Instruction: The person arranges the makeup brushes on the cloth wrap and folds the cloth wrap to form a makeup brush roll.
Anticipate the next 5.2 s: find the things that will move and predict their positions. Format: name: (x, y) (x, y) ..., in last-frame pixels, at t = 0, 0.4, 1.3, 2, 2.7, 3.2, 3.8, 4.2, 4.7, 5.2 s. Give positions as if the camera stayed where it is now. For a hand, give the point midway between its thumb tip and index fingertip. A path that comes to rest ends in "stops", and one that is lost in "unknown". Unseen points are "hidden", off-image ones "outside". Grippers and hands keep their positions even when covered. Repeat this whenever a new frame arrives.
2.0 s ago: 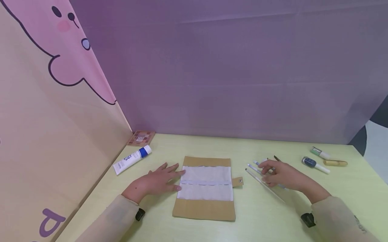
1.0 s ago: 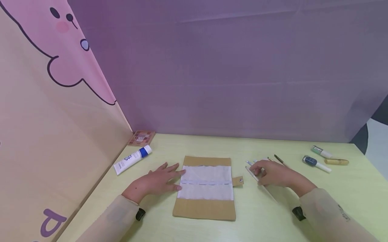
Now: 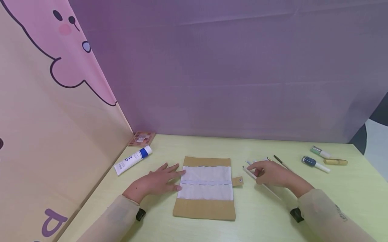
thin white makeup brush with dark tip: (262, 183) (259, 180) (232, 169) (200, 161) (192, 163) (188, 172) (185, 180) (184, 183) stops
right hand: (245, 174) (242, 171) (221, 156) (196, 148) (189, 152) (184, 159) (181, 166) (180, 171) (192, 159) (224, 152)

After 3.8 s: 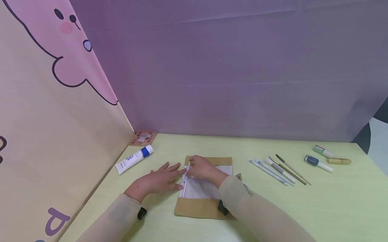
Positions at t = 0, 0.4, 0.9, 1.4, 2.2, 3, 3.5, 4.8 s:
pale blue makeup brush: (268, 173) (268, 173) (268, 173) (268, 172) (269, 172) (267, 172) (265, 173) (243, 162)
right hand: (182, 166) (182, 171) (194, 159) (226, 151) (251, 159) (251, 163) (247, 165) (230, 150)

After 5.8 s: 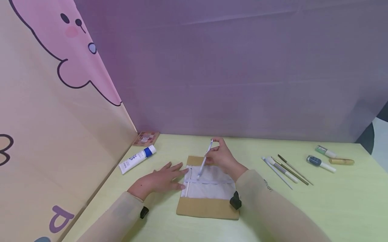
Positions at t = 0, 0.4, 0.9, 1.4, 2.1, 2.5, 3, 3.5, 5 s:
pale blue makeup brush: (205, 159) (202, 162) (199, 169) (197, 176) (196, 182) stops
right hand: (202, 147) (199, 150) (195, 155) (191, 162) (191, 171) (193, 167) (215, 151) (247, 148) (259, 164)

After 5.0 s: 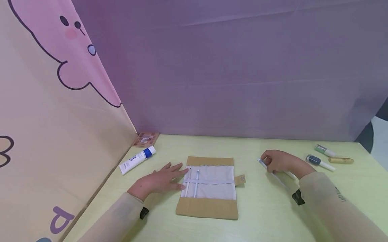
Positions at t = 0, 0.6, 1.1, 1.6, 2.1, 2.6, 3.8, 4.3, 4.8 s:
pale blue makeup brush with tapered handle: (273, 174) (272, 174) (272, 173) (267, 168) (254, 159) (229, 158) (207, 170) (205, 175) (206, 178)
right hand: (258, 164) (255, 164) (254, 165) (252, 161) (240, 148) (222, 145) (201, 155) (198, 160) (199, 166)

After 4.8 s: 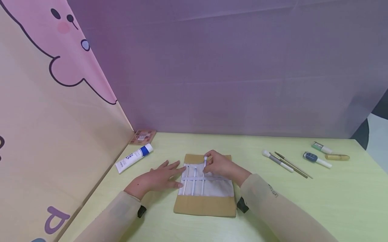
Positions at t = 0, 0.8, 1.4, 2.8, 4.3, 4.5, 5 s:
thick white makeup brush with silver band: (278, 161) (278, 161) hidden (278, 161) (270, 161) (268, 160) (259, 155)
right hand: (197, 164) (209, 155) (240, 144) (264, 155) (256, 155) (255, 154) (247, 148)

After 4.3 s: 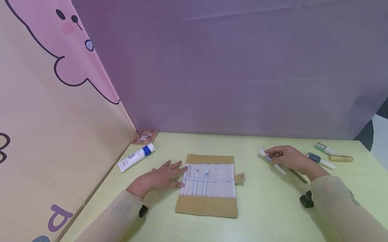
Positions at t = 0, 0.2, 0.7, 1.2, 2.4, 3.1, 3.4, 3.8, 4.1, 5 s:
thick white makeup brush with silver band: (272, 162) (270, 161) (261, 156) (241, 155) (221, 159) (220, 161) (219, 163) (217, 169) (215, 173) (215, 184)
right hand: (258, 156) (257, 154) (249, 149) (233, 148) (215, 150) (214, 152) (212, 155) (210, 160) (209, 165) (206, 174)

